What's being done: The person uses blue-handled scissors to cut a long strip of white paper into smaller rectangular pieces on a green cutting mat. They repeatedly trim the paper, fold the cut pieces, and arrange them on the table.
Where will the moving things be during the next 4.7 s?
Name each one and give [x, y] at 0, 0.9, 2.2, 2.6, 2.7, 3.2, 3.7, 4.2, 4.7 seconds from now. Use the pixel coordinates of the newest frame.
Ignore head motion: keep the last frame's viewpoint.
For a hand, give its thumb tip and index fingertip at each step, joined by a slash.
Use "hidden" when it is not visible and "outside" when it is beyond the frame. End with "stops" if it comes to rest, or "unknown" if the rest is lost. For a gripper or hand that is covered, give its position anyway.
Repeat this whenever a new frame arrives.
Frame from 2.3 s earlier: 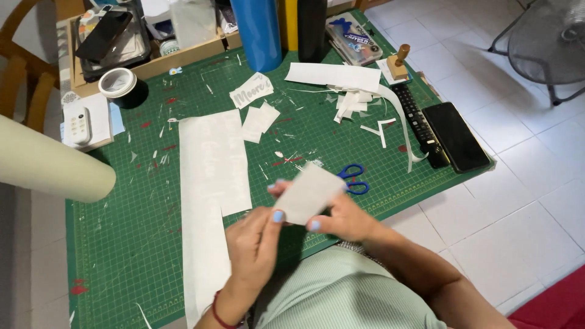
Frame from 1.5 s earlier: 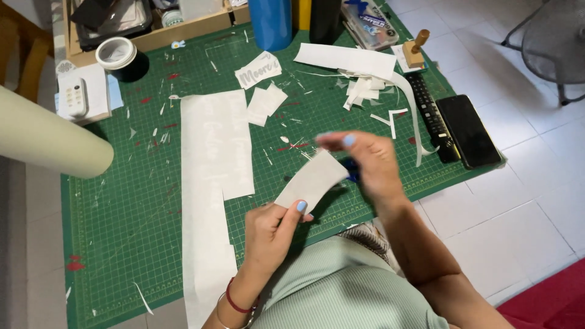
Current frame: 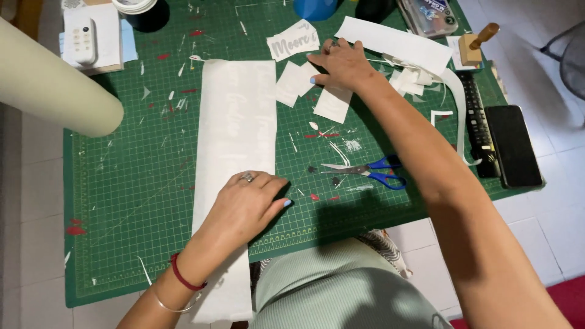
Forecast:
blue-handled scissors: [367, 171] [367, 171] [373, 167] [376, 164] [377, 164] [373, 171] [373, 169] [374, 170] [328, 176]
long white paper strip: [230, 169] [224, 171] hidden [207, 158] [206, 158] [217, 166] [200, 129] [202, 135] [203, 121]
left hand: [286, 200]/[283, 184] [195, 132]/[183, 113] unknown
right hand: [312, 79]/[309, 58] [288, 100]/[284, 89] [389, 183]/[377, 166] [389, 187]/[385, 163] [390, 188]/[383, 162] [391, 186]/[380, 161] [413, 188]/[379, 162] [384, 174]/[383, 166] [323, 202]/[319, 170]

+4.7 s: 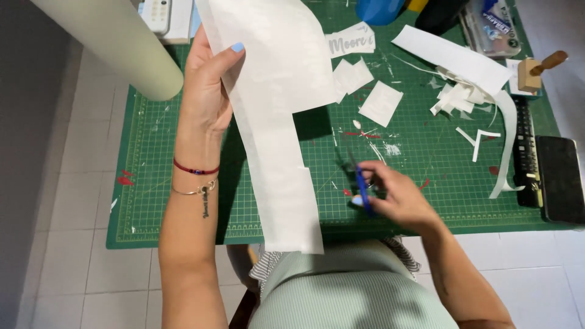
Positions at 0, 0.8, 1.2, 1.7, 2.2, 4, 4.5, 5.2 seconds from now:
blue-handled scissors: [359, 178] [341, 171] [353, 157] [362, 162] [386, 156] [321, 99] [394, 254] [401, 233]
long white paper strip: [271, 99] [294, 101] [300, 106] [298, 98] [299, 83] [272, 143] [283, 146] [290, 143]
left hand: [243, 47]/[235, 15] [266, 56]/[246, 12] [274, 64]/[259, 20] [264, 52]/[245, 10] [253, 60]/[221, 13] [256, 166]/[244, 145] [296, 239]/[312, 209] [323, 214]/[343, 206]
right hand: [360, 198]/[357, 168] [345, 199]/[333, 175] [354, 186]/[343, 161] [364, 191]/[352, 164] [387, 191]/[373, 158] [316, 118]/[319, 81] [412, 276]/[388, 255] [412, 262]/[395, 242]

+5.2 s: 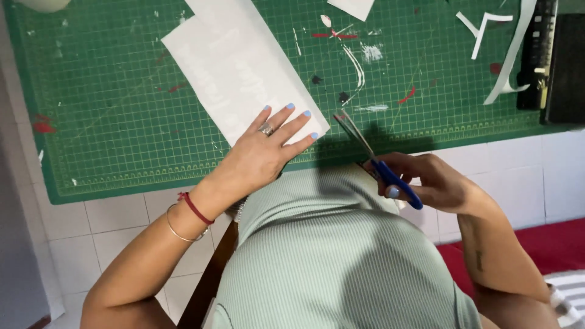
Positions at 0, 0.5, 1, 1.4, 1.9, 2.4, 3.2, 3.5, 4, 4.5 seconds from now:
blue-handled scissors: [377, 163] [312, 168] [320, 137] [313, 130] [340, 108] [367, 139] [344, 177] stops
long white paper strip: [243, 64] [237, 65] [233, 61] [244, 81] [254, 71] [246, 68] stops
left hand: [290, 148]/[312, 137] [294, 160]/[303, 127] [283, 135]/[295, 102] [263, 64]/[264, 26] [252, 20]/outside [276, 176]/[294, 140] [277, 167]/[292, 147] [272, 167]/[290, 149] [284, 159]/[297, 148] [300, 152]/[307, 149]
right hand: [386, 194]/[370, 173] [303, 208]/[287, 144] [310, 171]/[310, 122] [302, 170]/[309, 121] [335, 136]/[312, 136] [376, 166]/[358, 150] [349, 196]/[338, 193] [344, 198]/[334, 189] [341, 200]/[337, 187] [341, 199]/[337, 184]

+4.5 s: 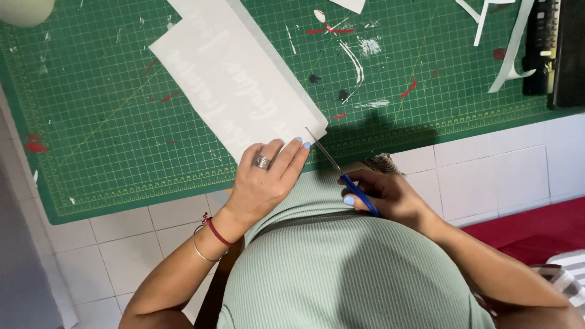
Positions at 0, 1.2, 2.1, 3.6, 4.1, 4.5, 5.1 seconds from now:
blue-handled scissors: [343, 175] [334, 161] [319, 140] [296, 95] [281, 84] [266, 68] [263, 66]
long white paper strip: [236, 69] [232, 65] [225, 60] [210, 57] [207, 57] stops
left hand: [299, 153]/[305, 149] [300, 150]/[305, 139] [289, 151]/[298, 139] [274, 148]/[292, 131] [276, 149]/[295, 131] [276, 153]/[293, 130] [276, 156]/[293, 129]
right hand: [344, 198]/[339, 182] [336, 184]/[332, 169] [319, 161]/[317, 154] [304, 113]/[303, 113] [283, 102]/[287, 105] [280, 90]/[270, 87] [268, 85]/[261, 80]

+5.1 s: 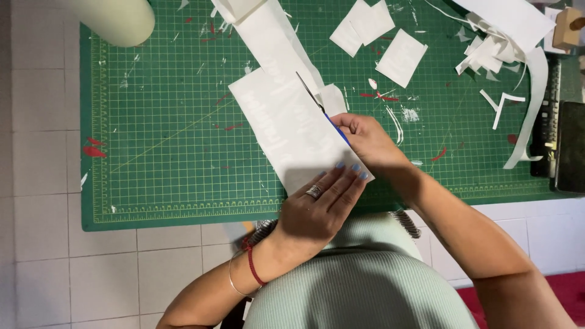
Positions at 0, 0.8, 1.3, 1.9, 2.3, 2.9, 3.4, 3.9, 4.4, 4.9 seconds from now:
blue-handled scissors: [327, 115] [321, 104] [316, 97] [313, 91] [306, 86] [304, 90] [325, 160] [328, 117] [328, 119] [333, 112]
long white paper strip: [286, 100] [284, 96] [282, 95] [280, 94] [276, 96] [262, 100] [246, 100] [267, 92] stops
left hand: [343, 195]/[368, 175] [344, 195]/[366, 177] [346, 195]/[363, 183] [348, 201]/[363, 189] [341, 214]/[354, 201] [272, 228]/[288, 227] [211, 141]/[217, 135] [237, 39]/[255, 41] [251, 32]/[257, 43] [253, 39]/[257, 39]
right hand: [330, 132]/[321, 126] [323, 123]/[321, 120] [319, 110]/[313, 117] [316, 106]/[315, 110] [306, 101]/[307, 105] [303, 105]/[312, 116] [343, 158]/[343, 184] [334, 136]/[339, 121] [334, 138]/[336, 126] [342, 134]/[339, 116]

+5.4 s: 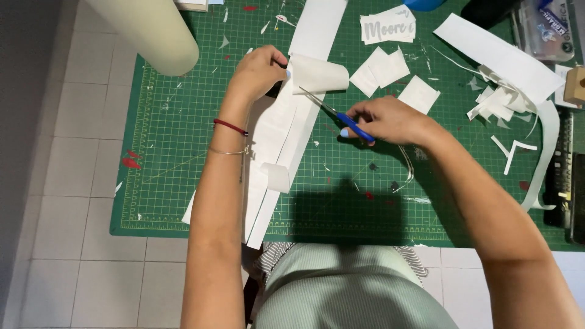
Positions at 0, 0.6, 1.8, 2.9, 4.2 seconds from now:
blue-handled scissors: [338, 114] [349, 111] [327, 106] [326, 97] [373, 161]
long white paper strip: [288, 119] [289, 119] [284, 120] [283, 120] [309, 65]
left hand: [280, 76]/[285, 67] [285, 81]/[289, 54] [281, 72]/[288, 46] [285, 64]/[286, 42] [291, 2]/outside
right hand: [345, 134]/[345, 127] [358, 126]/[358, 133] [332, 115]/[325, 124] [335, 110]/[329, 112] [379, 170]/[375, 147]

